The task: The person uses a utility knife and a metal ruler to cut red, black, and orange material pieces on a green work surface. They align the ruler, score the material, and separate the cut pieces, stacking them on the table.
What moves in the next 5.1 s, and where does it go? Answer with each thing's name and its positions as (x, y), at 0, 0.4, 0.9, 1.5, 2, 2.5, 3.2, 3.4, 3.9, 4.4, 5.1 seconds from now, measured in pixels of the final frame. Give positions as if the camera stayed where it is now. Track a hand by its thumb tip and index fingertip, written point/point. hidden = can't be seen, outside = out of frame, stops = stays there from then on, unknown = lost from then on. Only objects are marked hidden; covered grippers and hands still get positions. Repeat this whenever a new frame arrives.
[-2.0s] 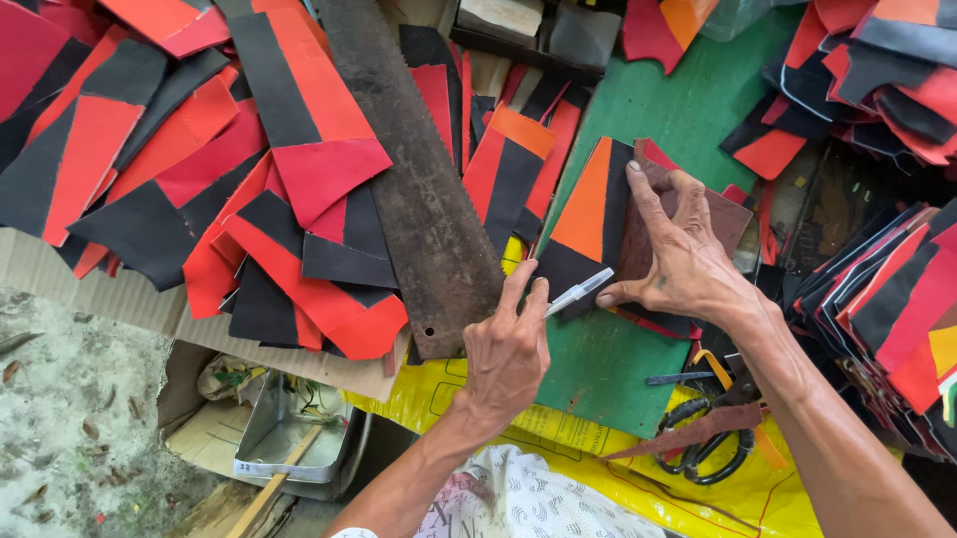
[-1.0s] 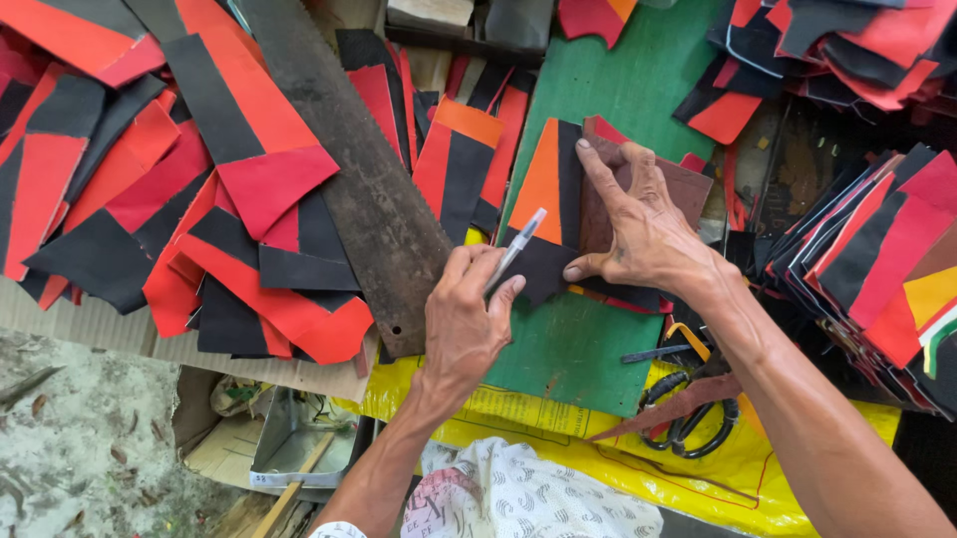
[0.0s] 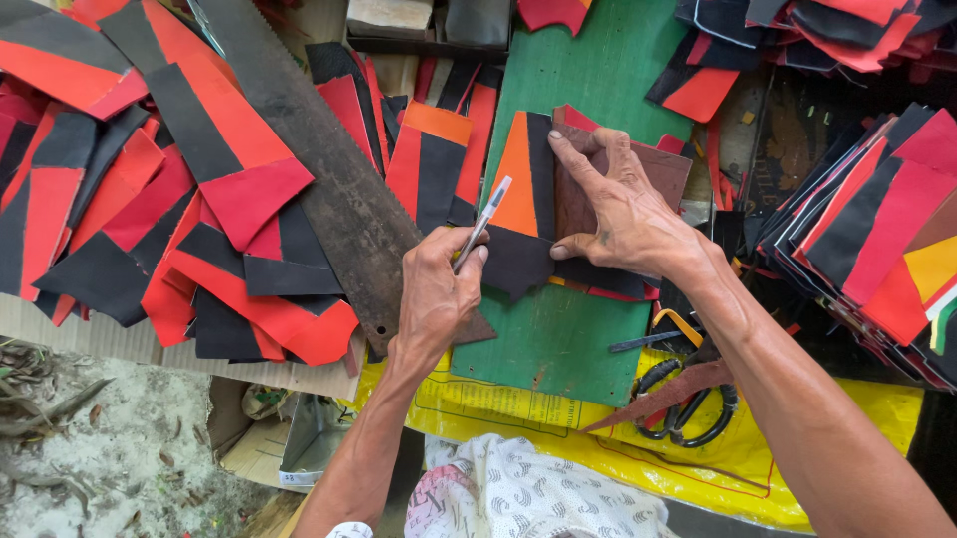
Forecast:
clear ballpoint pen: (483, 221) (480, 222) (459, 214) (442, 207) (464, 215) (465, 215) (471, 218) (470, 219) (502, 164) (495, 170) (491, 175)
left hand: (480, 250)/(483, 233) (479, 249)/(481, 234) (477, 249)/(480, 242) (468, 249)/(472, 243) (473, 248)/(477, 243) (475, 247)/(477, 241) (475, 248)/(477, 237) (476, 249)/(477, 238) (502, 212)/(504, 212) (488, 222)/(466, 207) (494, 227)/(477, 214)
right hand: (555, 261)/(556, 135) (558, 254)/(558, 140) (574, 229)/(563, 138) (586, 221)/(568, 136) (578, 223)/(557, 146) (576, 224)/(557, 147) (563, 225)/(553, 147) (563, 222)/(551, 144) (546, 238)/(548, 146) (545, 241)/(551, 147) (549, 273)/(556, 142)

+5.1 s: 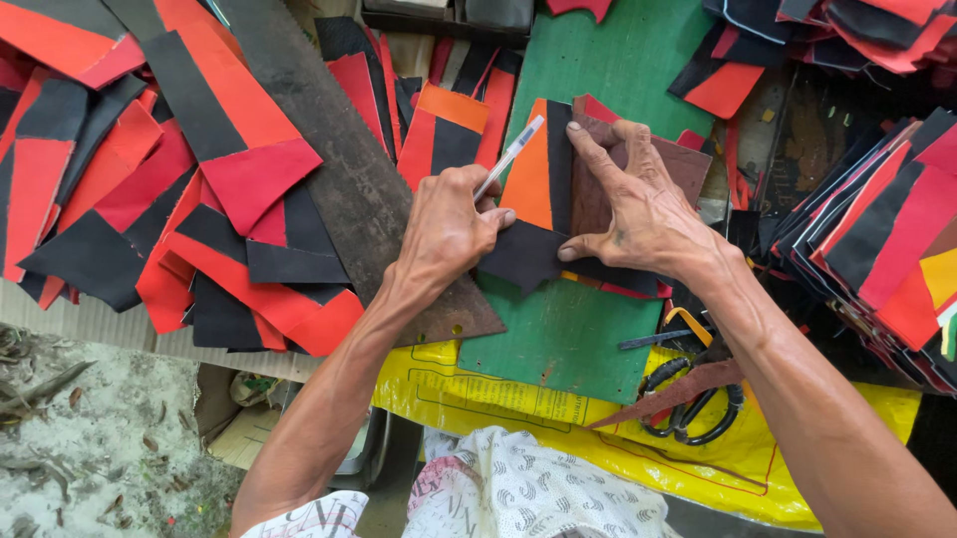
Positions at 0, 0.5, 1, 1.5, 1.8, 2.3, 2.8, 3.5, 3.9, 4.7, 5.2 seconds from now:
clear ballpoint pen: (507, 160) (508, 164) (523, 183) (514, 184) (509, 180) (418, 174) (499, 209) (488, 180) (558, 208) (349, 252) (225, 304)
black leather piece with orange triangle: (534, 194) (533, 192) (538, 192) (538, 192) (541, 188) (713, 136) (639, 189) (724, 192) (899, 208) (528, 135) (528, 135)
rusty metal saw blade: (347, 161) (347, 161) (347, 161) (347, 161) (347, 161) (347, 161) (347, 161) (347, 161) (347, 161) (347, 161) (310, 220)
brown template sheet: (637, 194) (637, 194) (637, 194) (637, 194) (637, 194) (637, 194) (637, 194) (612, 179) (676, 228) (665, 226) (665, 226)
black, red and crimson leather piece: (232, 117) (232, 117) (232, 117) (232, 117) (232, 117) (232, 117) (232, 117) (232, 117) (232, 117) (232, 117) (209, 116)
black and red leather piece: (157, 15) (157, 15) (157, 15) (157, 15) (157, 15) (157, 15) (157, 15) (157, 15) (157, 15) (157, 15) (125, 8)
left hand: (509, 214)/(491, 200) (520, 226)/(494, 195) (545, 256)/(497, 171) (530, 239)/(493, 177) (524, 219)/(516, 194) (436, 210)/(432, 231) (506, 244)/(494, 229) (531, 222)/(520, 188) (591, 248)/(573, 216) (410, 286)/(336, 270) (290, 326)/(295, 304)
right hand: (563, 263)/(575, 127) (563, 262)/(577, 126) (562, 260)/(578, 124) (568, 263)/(581, 118) (580, 249)/(600, 100) (739, 161)/(756, 134) (640, 224)/(663, 190) (726, 254)/(761, 210) (868, 289)/(936, 261) (589, 250)/(622, 191) (574, 269)/(601, 206)

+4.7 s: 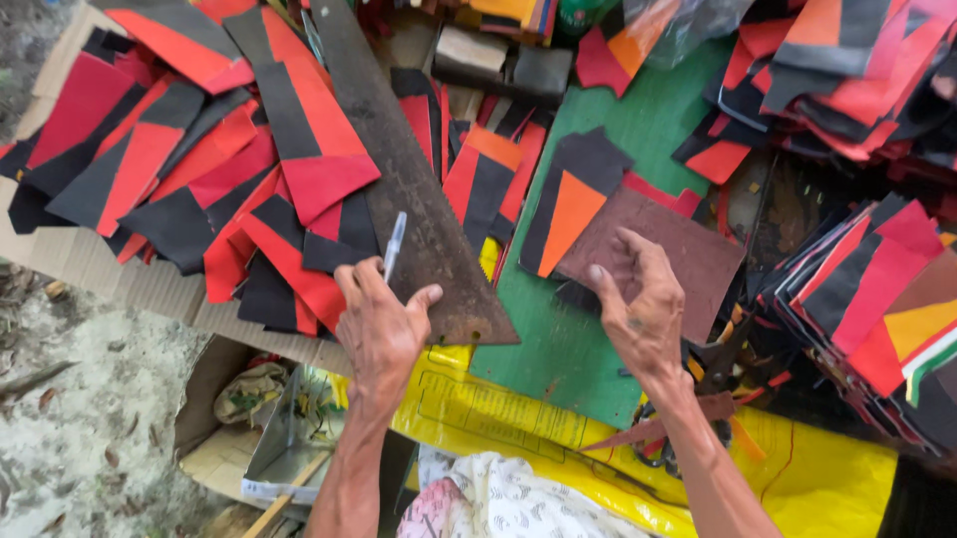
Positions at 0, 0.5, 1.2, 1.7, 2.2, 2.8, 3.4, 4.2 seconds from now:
clear ballpoint pen: (390, 254) (277, 281) (408, 346) (466, 375) (467, 405) (472, 414) (469, 408) (466, 415)
rusty metal saw blade: (404, 187) (367, 219) (511, 291) (537, 297) (533, 304) (539, 302) stops
black and red leather piece: (269, 39) (261, 50) (279, 66) stops
left hand: (437, 291)/(376, 268) (329, 309)/(334, 294) (434, 373)/(450, 360) (476, 371)/(466, 385) (478, 393)/(466, 410) (486, 393)/(477, 408) (484, 389)/(469, 419) (480, 390)/(462, 424)
right hand: (594, 273)/(622, 227) (579, 292)/(604, 238) (616, 251)/(625, 226) (582, 197)/(607, 158) (561, 201)/(576, 159) stops

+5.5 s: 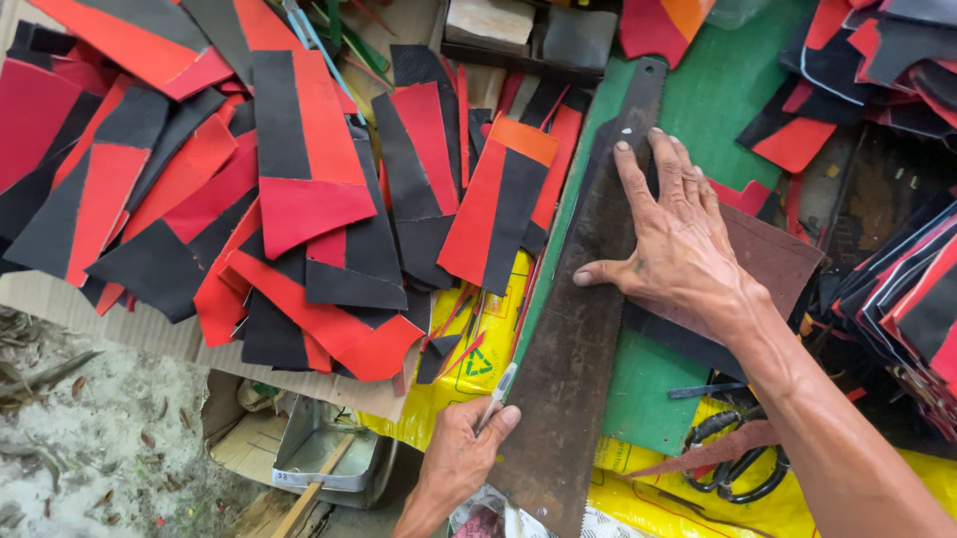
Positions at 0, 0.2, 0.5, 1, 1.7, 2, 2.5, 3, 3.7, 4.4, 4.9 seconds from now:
clear ballpoint pen: (496, 398) (479, 410) (485, 306) (562, 254) stops
light blue utility knife: (317, 52) (317, 52) (317, 52) outside (467, 39) (558, 87) (546, 67) (531, 88) (578, 125) (596, 148) (597, 149)
black, red and crimson leather piece: (307, 151) (307, 151) (307, 151) (322, 154) (304, 108) stops
black and red leather piece: (244, 30) (244, 30) (244, 30) (193, 4) (231, 1) stops
left hand: (518, 411)/(497, 442) (486, 432)/(479, 417) (490, 329)/(485, 320) outside outside (574, 92)/(570, 74) (553, 72)/(544, 76) (548, 69)/(552, 107) (594, 105)/(592, 112) (616, 134)/(615, 162) (616, 144)/(603, 170)

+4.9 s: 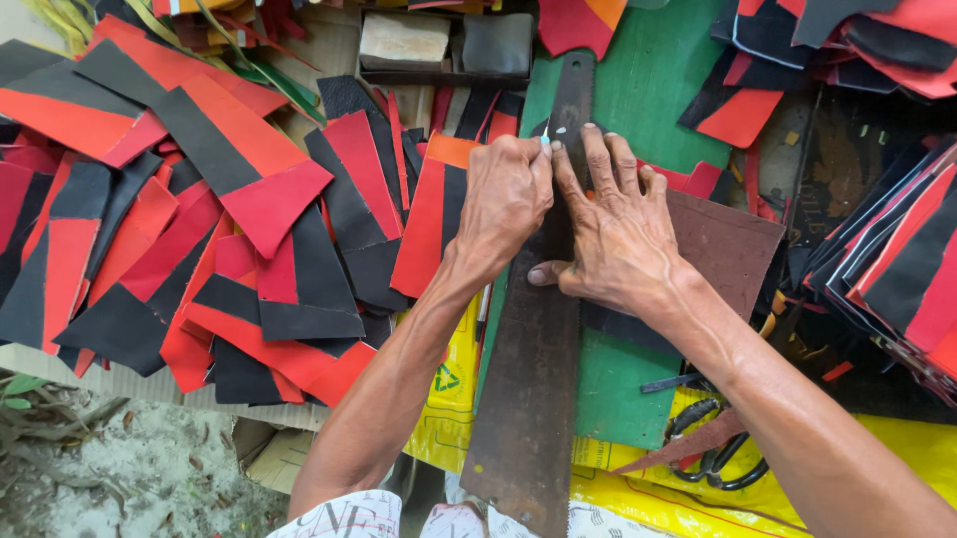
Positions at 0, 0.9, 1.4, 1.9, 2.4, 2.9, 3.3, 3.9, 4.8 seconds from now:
light blue utility knife: (543, 146) (491, 340) (537, 153) (540, 146) (543, 151) (516, 260) (488, 322) (541, 149) (526, 207)
left hand: (550, 143)/(545, 169) (493, 349)/(489, 350) (537, 153)/(550, 164) (544, 141)/(545, 169) (550, 152)/(547, 175) (516, 266)/(519, 268) (488, 326)/(492, 317) (543, 147)/(551, 176) (525, 221)/(521, 240)

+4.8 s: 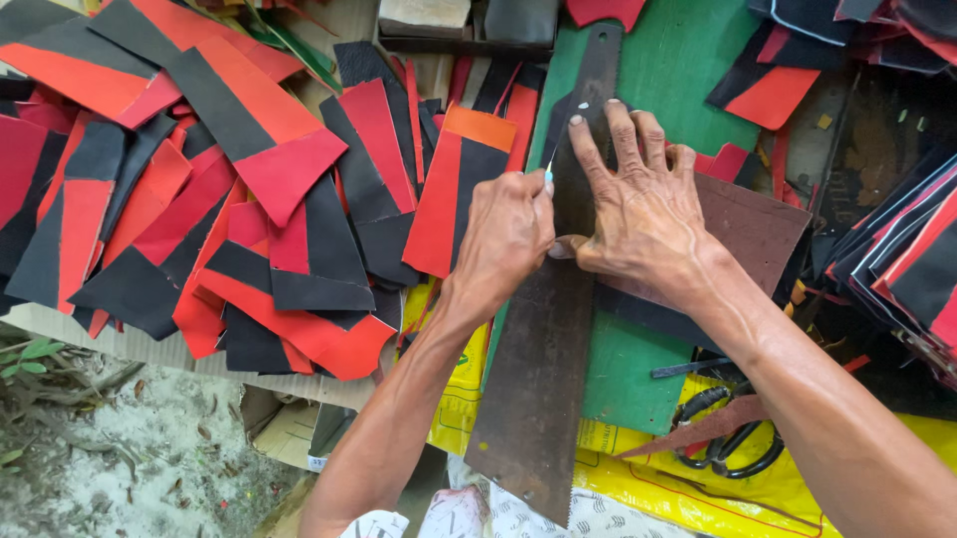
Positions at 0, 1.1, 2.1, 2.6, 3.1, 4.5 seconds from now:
light blue utility knife: (547, 179) (562, 125) (548, 182) (509, 306) (561, 83) (566, 118)
left hand: (545, 194)/(540, 215) (564, 126)/(577, 131) (549, 201)/(539, 216) (508, 324)/(508, 320) (564, 102)/(548, 97) (569, 114)/(573, 145)

